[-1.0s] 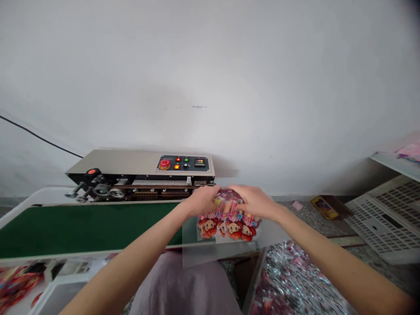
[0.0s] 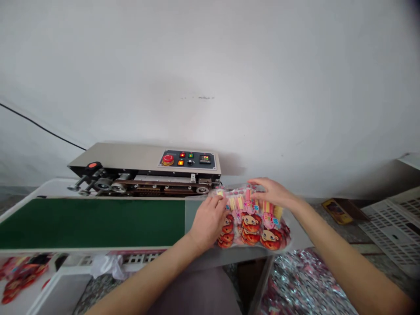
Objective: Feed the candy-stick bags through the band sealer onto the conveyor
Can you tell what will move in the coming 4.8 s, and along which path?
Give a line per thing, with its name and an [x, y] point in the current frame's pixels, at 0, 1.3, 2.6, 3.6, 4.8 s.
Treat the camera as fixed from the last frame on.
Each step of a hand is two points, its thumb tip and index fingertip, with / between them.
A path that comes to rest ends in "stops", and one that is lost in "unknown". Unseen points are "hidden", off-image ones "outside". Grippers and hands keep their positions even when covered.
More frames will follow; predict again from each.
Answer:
left hand: [225, 211]/[227, 202] [214, 224]/[217, 206] [214, 226]/[214, 208] [211, 227]/[215, 208] [186, 221]/[192, 207]
right hand: [251, 195]/[247, 183] [222, 225]/[219, 211] [217, 223]/[219, 212] [222, 224]/[220, 209] [216, 224]/[217, 210]

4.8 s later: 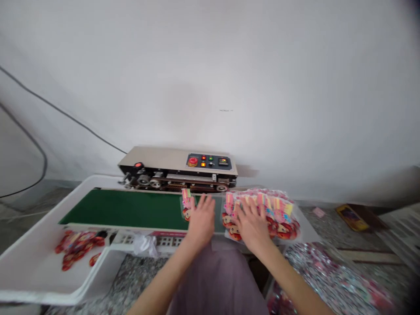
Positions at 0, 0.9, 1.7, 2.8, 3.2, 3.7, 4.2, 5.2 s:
candy-stick bag: [188, 205] [97, 199] hidden hidden hidden hidden hidden hidden
candy-stick bag: hidden hidden [201, 200] [89, 201] hidden hidden hidden hidden
candy-stick bag: hidden hidden hidden [232, 209] [203, 202] [152, 205] [152, 205] hidden
candy-stick bag: hidden hidden hidden hidden hidden hidden [232, 211] [149, 204]
left hand: [210, 211]/[214, 201] [227, 217]/[231, 203] [209, 208]/[212, 197] [237, 220]/[239, 206] [217, 213]/[215, 202] [234, 216]/[235, 205] [236, 218]/[239, 205] [238, 222]/[238, 207]
right hand: [234, 215]/[235, 204] [234, 213]/[235, 203] [234, 207]/[233, 199] [248, 215]/[246, 202] [227, 211]/[230, 198] [241, 213]/[237, 201] [245, 214]/[244, 201] [234, 196]/[230, 195]

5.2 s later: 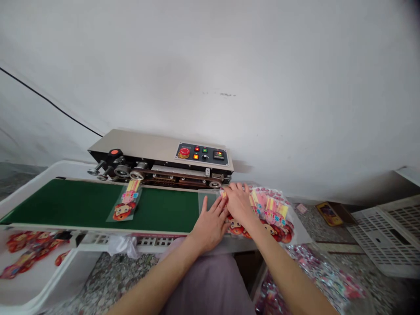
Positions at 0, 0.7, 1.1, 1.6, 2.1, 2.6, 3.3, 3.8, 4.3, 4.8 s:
candy-stick bag: hidden hidden [200, 214] [136, 203] [136, 203] hidden hidden hidden hidden hidden
candy-stick bag: hidden hidden hidden [225, 208] [198, 199] [135, 202] [135, 202] hidden hidden hidden
candy-stick bag: hidden hidden hidden hidden hidden hidden [228, 209] [210, 205] [149, 204] [149, 204]
candy-stick bag: hidden hidden hidden hidden hidden hidden hidden hidden [223, 213] [183, 202]
left hand: [231, 223]/[231, 206] [223, 217]/[227, 201] [203, 211]/[205, 194] [227, 224]/[231, 208] [213, 213]/[212, 199] [225, 224]/[225, 209] [230, 221]/[231, 204] [211, 217]/[216, 204] [228, 219]/[229, 203] [186, 213]/[189, 201]
right hand: [229, 194]/[224, 192] [240, 216]/[239, 204] [230, 213]/[232, 202] [242, 214]/[242, 201] [225, 213]/[227, 199] [232, 212]/[232, 205] [237, 215]/[237, 203] [218, 211]/[223, 198] [239, 213]/[235, 200] [226, 208]/[227, 198]

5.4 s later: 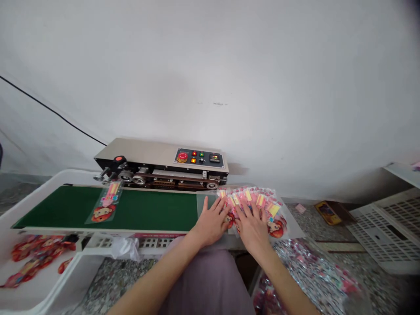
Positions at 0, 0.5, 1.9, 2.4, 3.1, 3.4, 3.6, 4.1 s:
candy-stick bag: [224, 209] [198, 207] hidden hidden hidden hidden hidden hidden
candy-stick bag: hidden hidden [201, 207] [141, 206] [141, 206] hidden hidden hidden
candy-stick bag: hidden hidden hidden [218, 208] [142, 206] [142, 206] [142, 206] hidden
candy-stick bag: hidden hidden hidden hidden [223, 212] [202, 208] [178, 207] [178, 207]
candy-stick bag: hidden hidden hidden hidden hidden [221, 211] [224, 211] [201, 202]
left hand: [231, 222]/[232, 206] [200, 211]/[203, 200] [202, 209]/[208, 199] [223, 214]/[225, 203] [228, 217]/[230, 205] [205, 211]/[207, 199] [220, 214]/[220, 202] [213, 212]/[211, 199]
right hand: [239, 217]/[235, 206] [221, 210]/[224, 201] [227, 211]/[226, 200] [237, 218]/[228, 209] [236, 219]/[230, 209] [229, 215]/[217, 203] [237, 215]/[231, 204] [224, 211]/[227, 200]

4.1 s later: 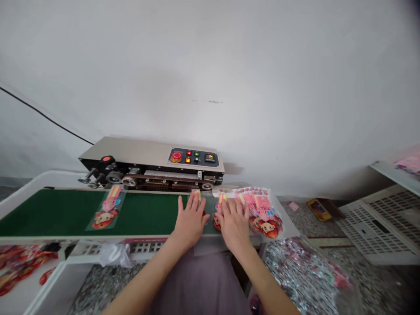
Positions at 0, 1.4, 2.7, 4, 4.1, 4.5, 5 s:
stack of candy-stick bags: [251, 212] [252, 211] [260, 212] stops
candy-stick bag: [220, 213] [105, 209] hidden hidden hidden hidden hidden
candy-stick bag: hidden [210, 210] [16, 217] hidden hidden hidden hidden
candy-stick bag: hidden hidden [232, 224] [140, 216] [140, 216] [140, 216] hidden
candy-stick bag: hidden hidden hidden [218, 210] [214, 211] [175, 220] [175, 220]
candy-stick bag: hidden hidden [236, 233] [251, 249] [246, 250] [244, 276] outside
left hand: [208, 213]/[207, 200] [212, 220]/[217, 206] [223, 210]/[228, 212] [225, 220]/[226, 206] [217, 217]/[219, 204] [241, 240]/[241, 239] outside
right hand: [220, 212]/[223, 201] [221, 213]/[226, 198] [243, 217]/[239, 215] [244, 231]/[243, 235] [240, 233]/[239, 236] [244, 244]/[244, 240] outside

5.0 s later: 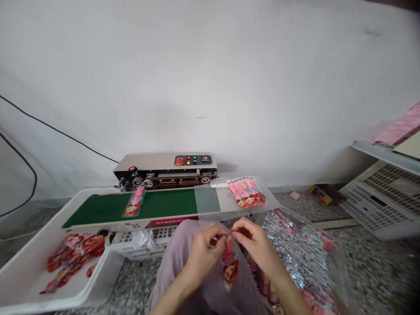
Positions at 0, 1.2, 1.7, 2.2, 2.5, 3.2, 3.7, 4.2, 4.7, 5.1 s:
candy-stick bag: [229, 259] hidden [202, 267] [250, 272] [208, 248] [214, 192] [212, 195] [180, 198] stops

